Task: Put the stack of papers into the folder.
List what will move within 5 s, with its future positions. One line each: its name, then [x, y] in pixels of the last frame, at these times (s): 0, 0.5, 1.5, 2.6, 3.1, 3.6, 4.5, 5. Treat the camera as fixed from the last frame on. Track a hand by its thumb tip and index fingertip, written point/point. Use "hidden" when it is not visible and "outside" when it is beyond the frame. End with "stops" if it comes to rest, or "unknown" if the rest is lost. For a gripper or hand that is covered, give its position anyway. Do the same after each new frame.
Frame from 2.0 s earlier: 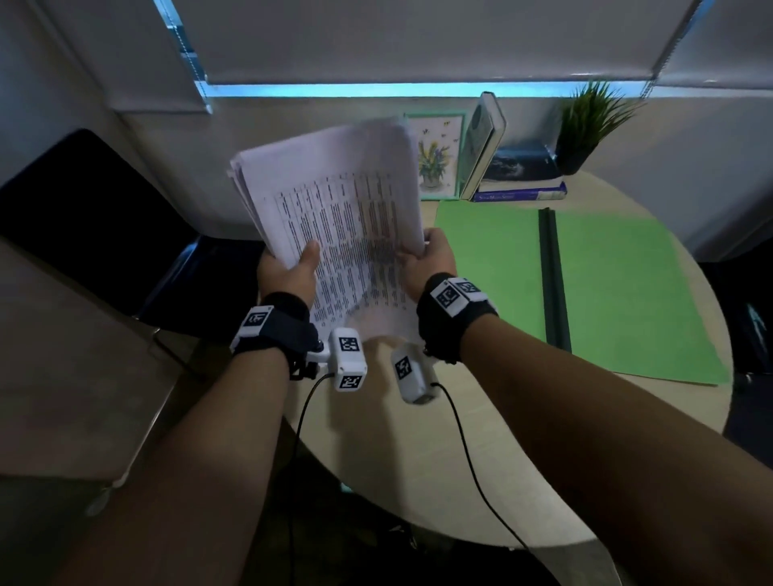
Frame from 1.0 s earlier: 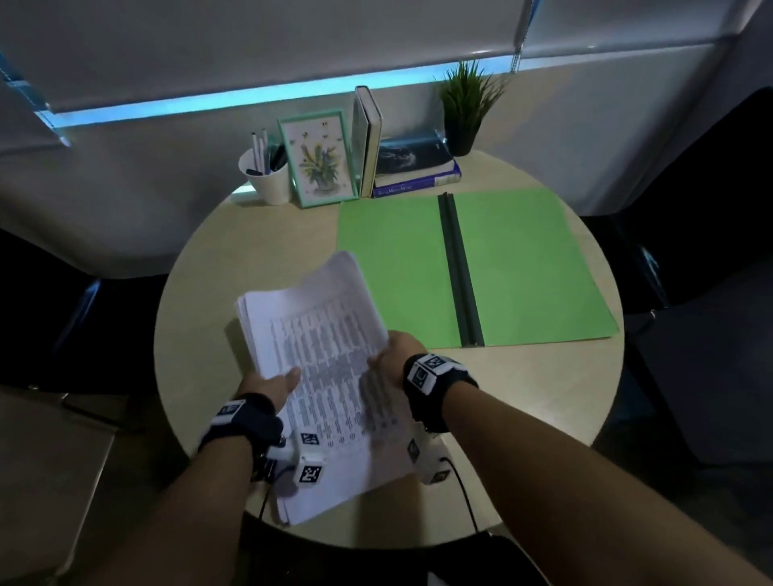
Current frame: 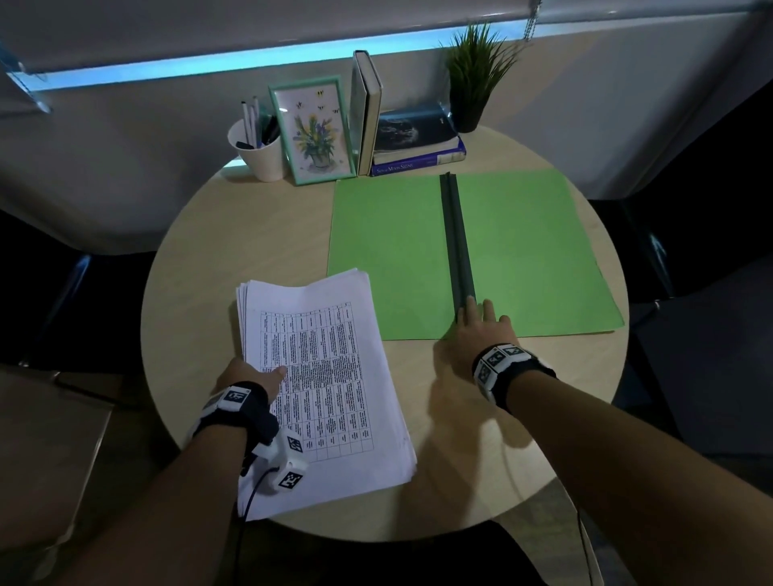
stack of printed papers: [316, 382] [321, 380] [344, 395] [344, 395] [344, 395] [344, 395] [315, 386] [305, 380]
green folder with black spine: [459, 250] [453, 242] [494, 171] [499, 89] [502, 108] [513, 274] [494, 278] [494, 278]
left hand: [286, 366]/[250, 373] [287, 365]/[251, 367] [380, 302]/[323, 251] [387, 162]/[356, 155] [446, 250]/[430, 277] [414, 333]/[369, 328] [281, 370]/[246, 392] [290, 372]/[253, 385]
right hand: [452, 339]/[464, 305] [448, 322]/[445, 313] [533, 153]/[521, 152] [580, 93]/[568, 66] [614, 143]/[634, 169] [556, 334]/[557, 339] [381, 390]/[394, 395] unknown

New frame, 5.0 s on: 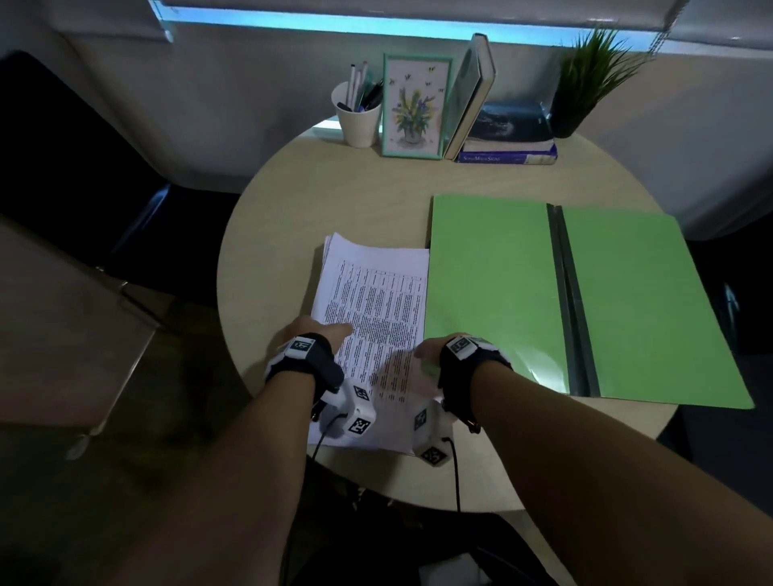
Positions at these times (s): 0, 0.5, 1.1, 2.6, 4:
stack of printed papers: [372, 336] [302, 293] [461, 135] [653, 288] [551, 296]
green folder with black spine: [570, 294] [570, 294] [570, 294] [570, 294] [503, 281]
left hand: [352, 327]/[313, 331] [291, 271]/[267, 275] [415, 127]/[413, 141] [601, 307]/[573, 256] [409, 280]/[336, 254]

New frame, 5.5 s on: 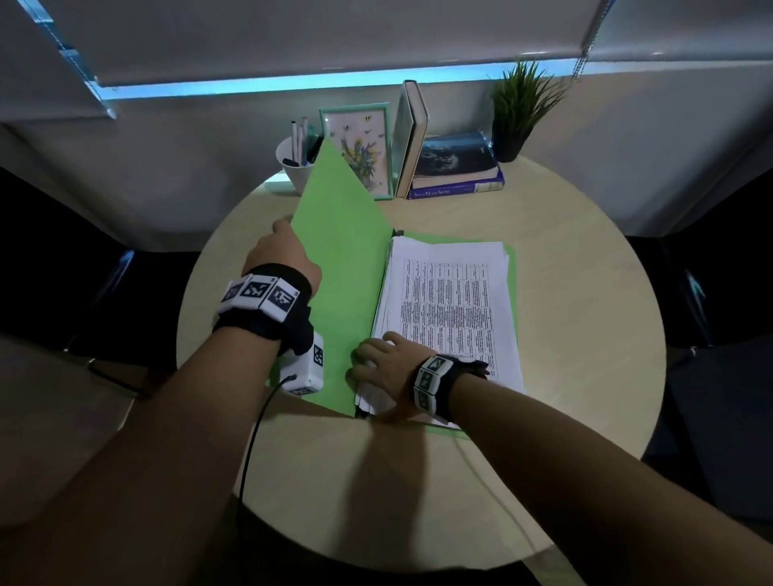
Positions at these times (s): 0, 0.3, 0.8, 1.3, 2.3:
green folder with black spine: [368, 320] [370, 317] [368, 315] [381, 310] [419, 324]
left hand: [302, 265]/[282, 237] [304, 260]/[284, 232] [322, 253]/[307, 231] [394, 264]/[402, 257] [389, 360]/[345, 353]
right hand: [379, 419]/[355, 376] [366, 406]/[360, 363] [489, 350]/[505, 364] [512, 353]/[520, 368] [489, 358]/[491, 356]

